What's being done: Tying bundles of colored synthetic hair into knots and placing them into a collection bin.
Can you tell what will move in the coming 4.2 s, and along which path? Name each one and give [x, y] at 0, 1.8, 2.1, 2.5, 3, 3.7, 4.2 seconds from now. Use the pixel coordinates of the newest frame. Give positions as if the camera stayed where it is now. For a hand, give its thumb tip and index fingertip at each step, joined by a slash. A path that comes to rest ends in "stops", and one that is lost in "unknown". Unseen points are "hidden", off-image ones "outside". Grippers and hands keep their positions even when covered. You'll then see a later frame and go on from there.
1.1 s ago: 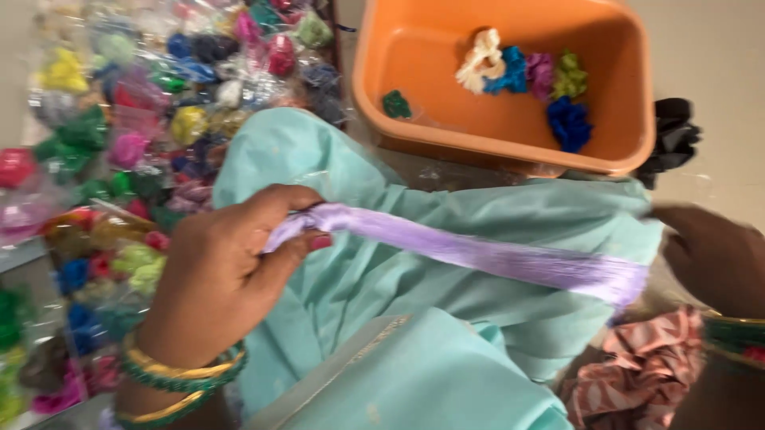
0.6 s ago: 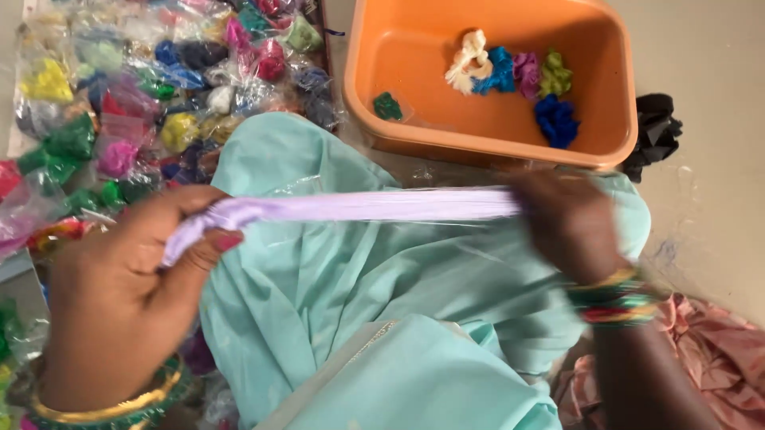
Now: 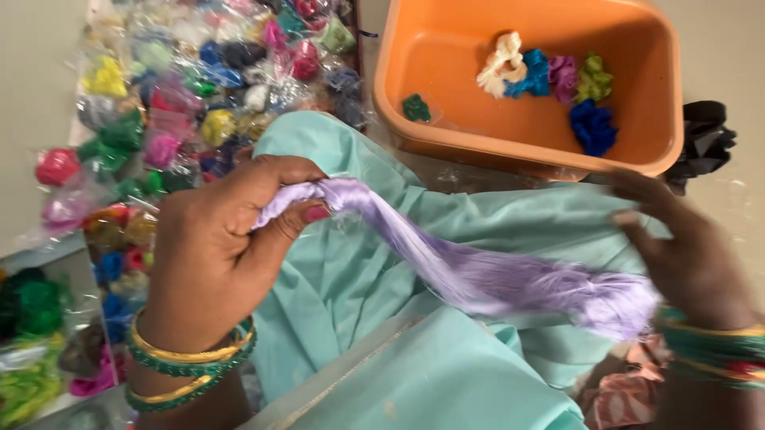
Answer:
lavender synthetic hair bundle: [454, 272] [435, 232] [486, 261] [436, 212] [415, 228] [403, 168] [479, 241]
right hand: [620, 228]/[629, 176] outside [658, 247]/[688, 179] [554, 195]/[539, 158] [724, 281]/[721, 253] [559, 198]/[569, 181] unknown

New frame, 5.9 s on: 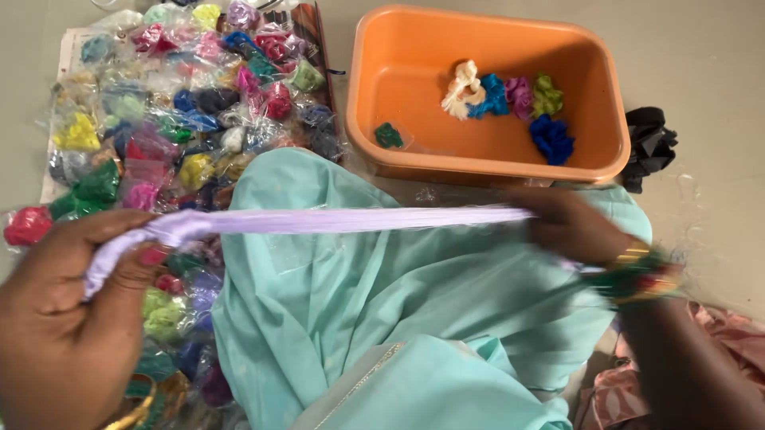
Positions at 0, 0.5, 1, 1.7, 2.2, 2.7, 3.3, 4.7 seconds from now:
lavender synthetic hair bundle: [365, 220] [417, 249] [379, 260] [356, 275] [330, 280] [333, 279] [337, 282] [332, 277]
left hand: [155, 246]/[149, 219] [221, 236]/[212, 226] [559, 284]/[557, 195] [485, 264]/[503, 270] [447, 255]/[457, 264] [451, 271]/[465, 282] [458, 275]/[458, 295] [447, 283]/[441, 270]
right hand: [538, 237]/[498, 208] [649, 271]/[621, 264] [664, 281]/[637, 250] [511, 282]/[502, 275] [486, 251]/[493, 228] [466, 282]/[464, 280] [483, 281]/[481, 266] [460, 293]/[446, 269]

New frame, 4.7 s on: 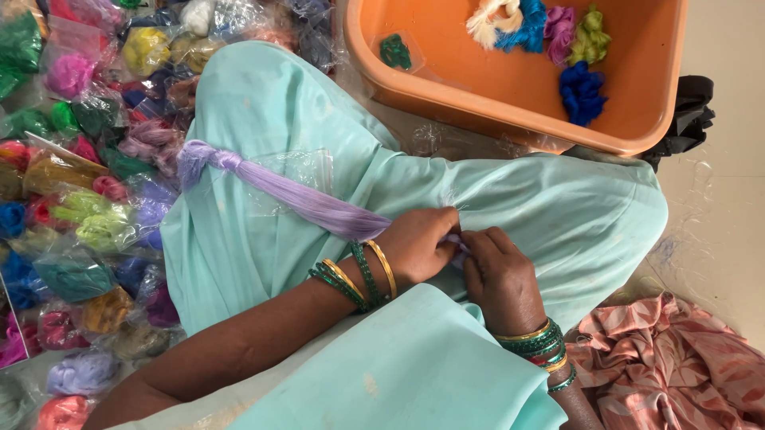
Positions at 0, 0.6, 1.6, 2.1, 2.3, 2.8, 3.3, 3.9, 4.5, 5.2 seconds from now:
lavender synthetic hair bundle: [329, 213] [326, 213] [467, 239] [490, 241] [461, 236] [477, 255] [434, 234] [441, 242] [430, 227] [430, 215]
left hand: [454, 246]/[450, 230] [460, 237]/[471, 240] [429, 251]/[442, 229] [424, 233]/[423, 224] [411, 227]/[413, 216] [437, 299]/[453, 275] [427, 167]/[458, 162] [447, 285]/[447, 265] [437, 245]/[435, 212] [433, 197]/[438, 193]
right hand: [467, 261]/[460, 233] [487, 244]/[494, 231] [647, 273]/[645, 269] [539, 273]/[599, 197] [466, 266]/[471, 229] [570, 263]/[557, 237] [500, 313]/[477, 293] [473, 231]/[441, 207] [462, 253]/[453, 240] [469, 245]/[489, 209]

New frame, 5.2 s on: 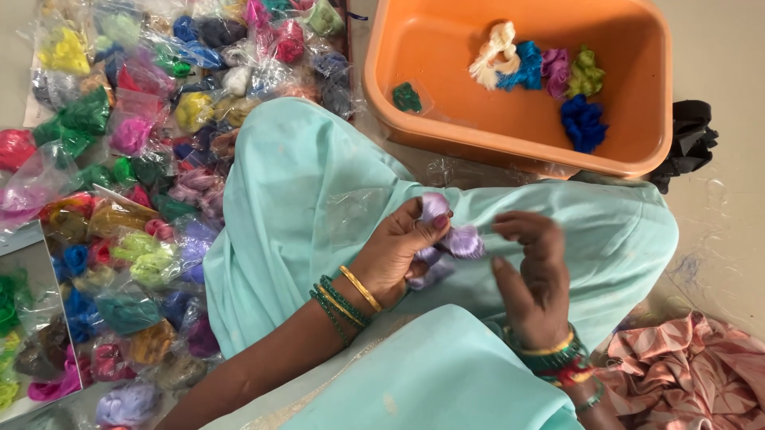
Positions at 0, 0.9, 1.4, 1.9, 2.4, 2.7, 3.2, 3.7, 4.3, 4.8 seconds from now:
lavender synthetic hair bundle: [442, 239] [491, 243] [432, 227] [445, 249] [439, 265] [437, 256] [424, 277] [423, 229] [443, 226] [453, 217]
left hand: [443, 221]/[449, 218] [399, 251]/[390, 241] [434, 220]/[459, 222] [464, 288]/[458, 276] [443, 289]/[442, 266] [430, 263]/[436, 243] [426, 246]/[442, 242] [421, 218]/[422, 208] [427, 244]/[430, 219] [420, 237]/[419, 212]
right hand: [481, 264]/[496, 228] [635, 263]/[623, 247] [479, 317]/[450, 300] [473, 253]/[450, 218] [459, 287]/[439, 249] [458, 267]/[444, 244] [462, 265]/[457, 256] [450, 257]/[449, 230] [466, 243]/[465, 221] [524, 226]/[524, 209]

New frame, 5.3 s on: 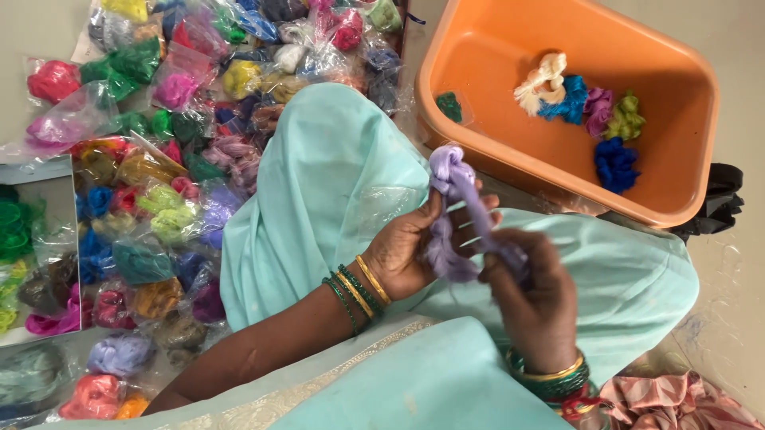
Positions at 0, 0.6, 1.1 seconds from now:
lavender synthetic hair bundle: [457, 203] [440, 219] [564, 232]
left hand: [435, 190]/[481, 194] [434, 180]/[440, 189] [538, 234]/[550, 206]
right hand: [495, 261]/[502, 239] [472, 275]/[477, 246] [551, 235]/[566, 209]

